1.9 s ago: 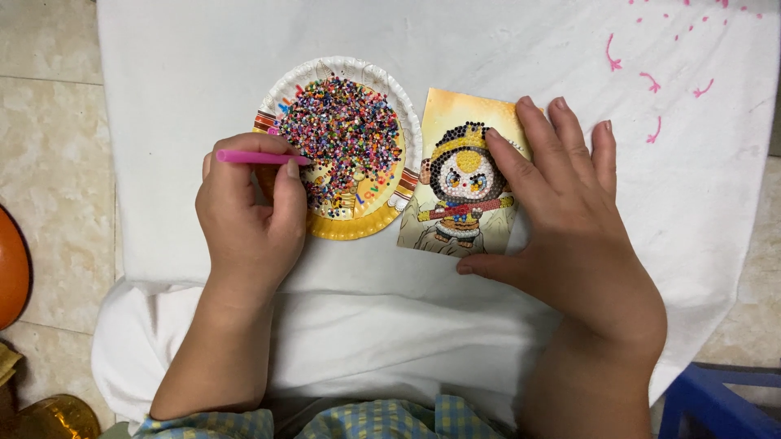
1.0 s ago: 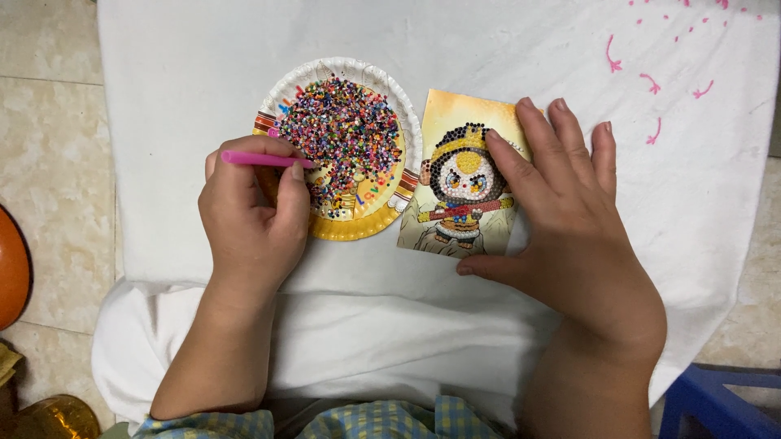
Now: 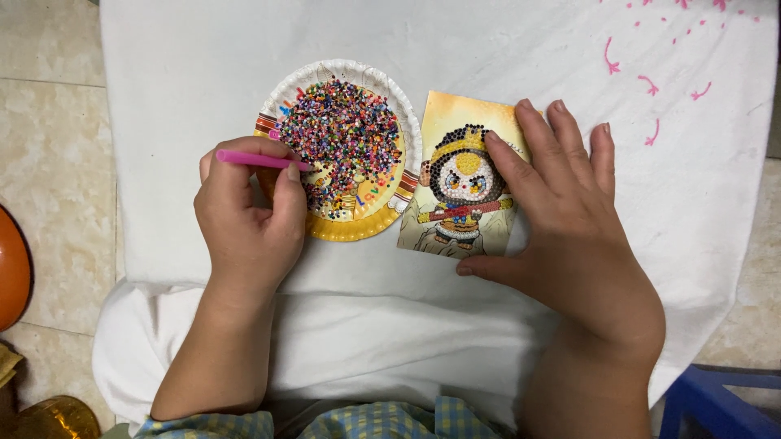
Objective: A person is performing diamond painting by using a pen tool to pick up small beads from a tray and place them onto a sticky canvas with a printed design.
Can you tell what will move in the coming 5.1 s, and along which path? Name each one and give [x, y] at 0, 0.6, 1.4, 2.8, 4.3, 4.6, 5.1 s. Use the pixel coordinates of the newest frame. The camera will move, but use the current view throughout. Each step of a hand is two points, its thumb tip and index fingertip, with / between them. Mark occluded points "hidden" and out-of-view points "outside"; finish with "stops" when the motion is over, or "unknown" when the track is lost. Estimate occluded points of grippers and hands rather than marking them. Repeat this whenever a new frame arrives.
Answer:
pink diamond painting pen: [264, 161] [242, 160] [274, 167] [324, 201] [315, 185] [286, 172] [295, 174]
left hand: [285, 169]/[286, 156] [268, 167]/[261, 151] [298, 179]/[295, 168] [352, 203]/[346, 199] [349, 184]/[336, 181] [313, 175]/[302, 163] [321, 180]/[314, 170]

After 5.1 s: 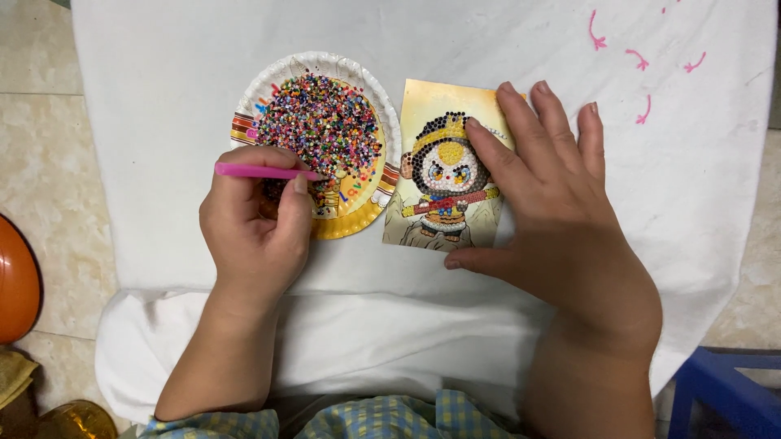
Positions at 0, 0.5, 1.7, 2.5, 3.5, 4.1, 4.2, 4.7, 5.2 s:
pink diamond painting pen: [269, 172] [269, 175] [388, 222] [402, 223] [256, 152] [325, 175] [323, 175] [324, 178] [314, 173]
left hand: [297, 177]/[288, 167] [297, 179]/[288, 167] [410, 214]/[413, 210] [419, 213]/[425, 212] [290, 162]/[277, 146] [346, 177]/[344, 165] [344, 176]/[345, 168] [346, 176]/[350, 171] [336, 172]/[336, 163]

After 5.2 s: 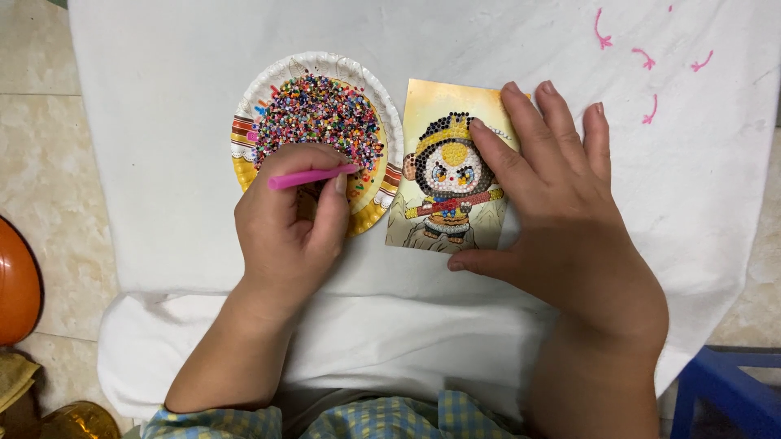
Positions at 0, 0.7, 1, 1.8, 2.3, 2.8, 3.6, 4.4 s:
pink diamond painting pen: [315, 176] [318, 179] [301, 176] [308, 169] [294, 171] [389, 245] [405, 244] [224, 158]
left hand: [337, 173]/[337, 165] [339, 174]/[341, 169] [327, 175]/[322, 165] [331, 163]/[328, 156] [321, 166]/[312, 158] [404, 236]/[413, 234] [413, 234]/[428, 236] [262, 156]/[238, 147]

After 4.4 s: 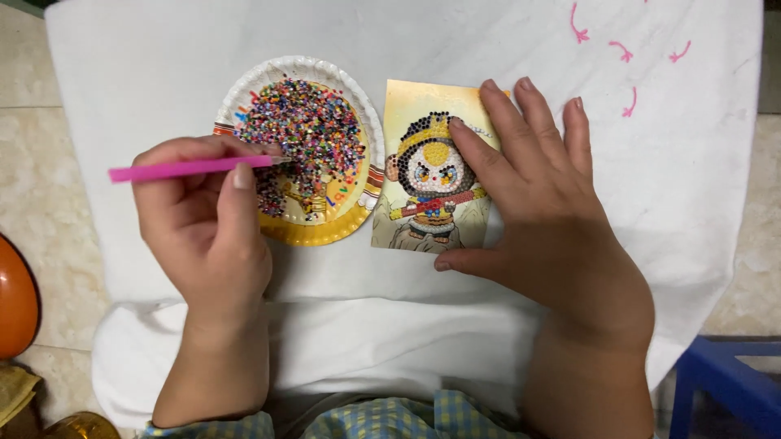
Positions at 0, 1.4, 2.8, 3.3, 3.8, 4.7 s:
pink diamond painting pen: [198, 167] [234, 169] [265, 216] [204, 169] [222, 169] [247, 206]
left hand: [237, 163]/[211, 156] [264, 168]/[254, 160] [303, 202]/[290, 203] [233, 174]/[225, 162] [247, 180]/[244, 162] [271, 216]/[272, 209]

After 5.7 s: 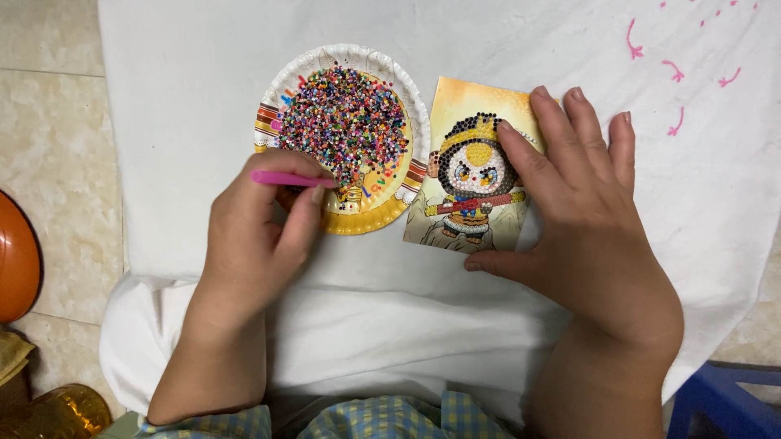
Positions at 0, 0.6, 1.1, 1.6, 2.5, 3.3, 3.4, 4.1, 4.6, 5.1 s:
pink diamond painting pen: [295, 180] [304, 190] [307, 189] [431, 238] [437, 233] [280, 170] [229, 137] [236, 147] [263, 142] [275, 144]
left hand: [314, 185]/[317, 175] [324, 198]/[328, 188] [328, 195]/[329, 188] [441, 225]/[458, 224] [448, 222]/[461, 224] [326, 164]/[304, 166] [270, 141]/[247, 131] [273, 153]/[257, 138] [289, 144]/[287, 134] [293, 148]/[300, 135]

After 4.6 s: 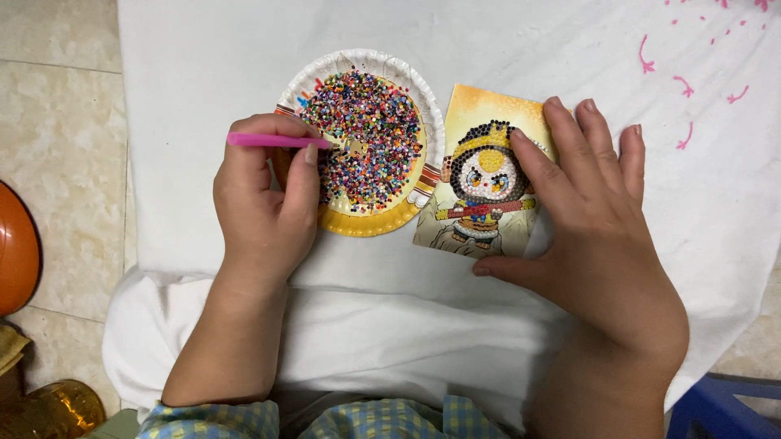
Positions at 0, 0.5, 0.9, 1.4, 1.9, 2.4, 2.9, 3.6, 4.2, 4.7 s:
pink diamond painting pen: [281, 141] [292, 144] [279, 140] [300, 151] [263, 139] [261, 137] [266, 148] [248, 138] [258, 173] [232, 164]
left hand: [306, 145]/[305, 135] [309, 149]/[316, 136] [298, 144]/[300, 129] [321, 162]/[317, 145] [291, 147]/[287, 131] [288, 145]/[282, 130] [288, 161]/[287, 146] [285, 147]/[275, 134] [280, 177]/[277, 161] [264, 165]/[256, 157]

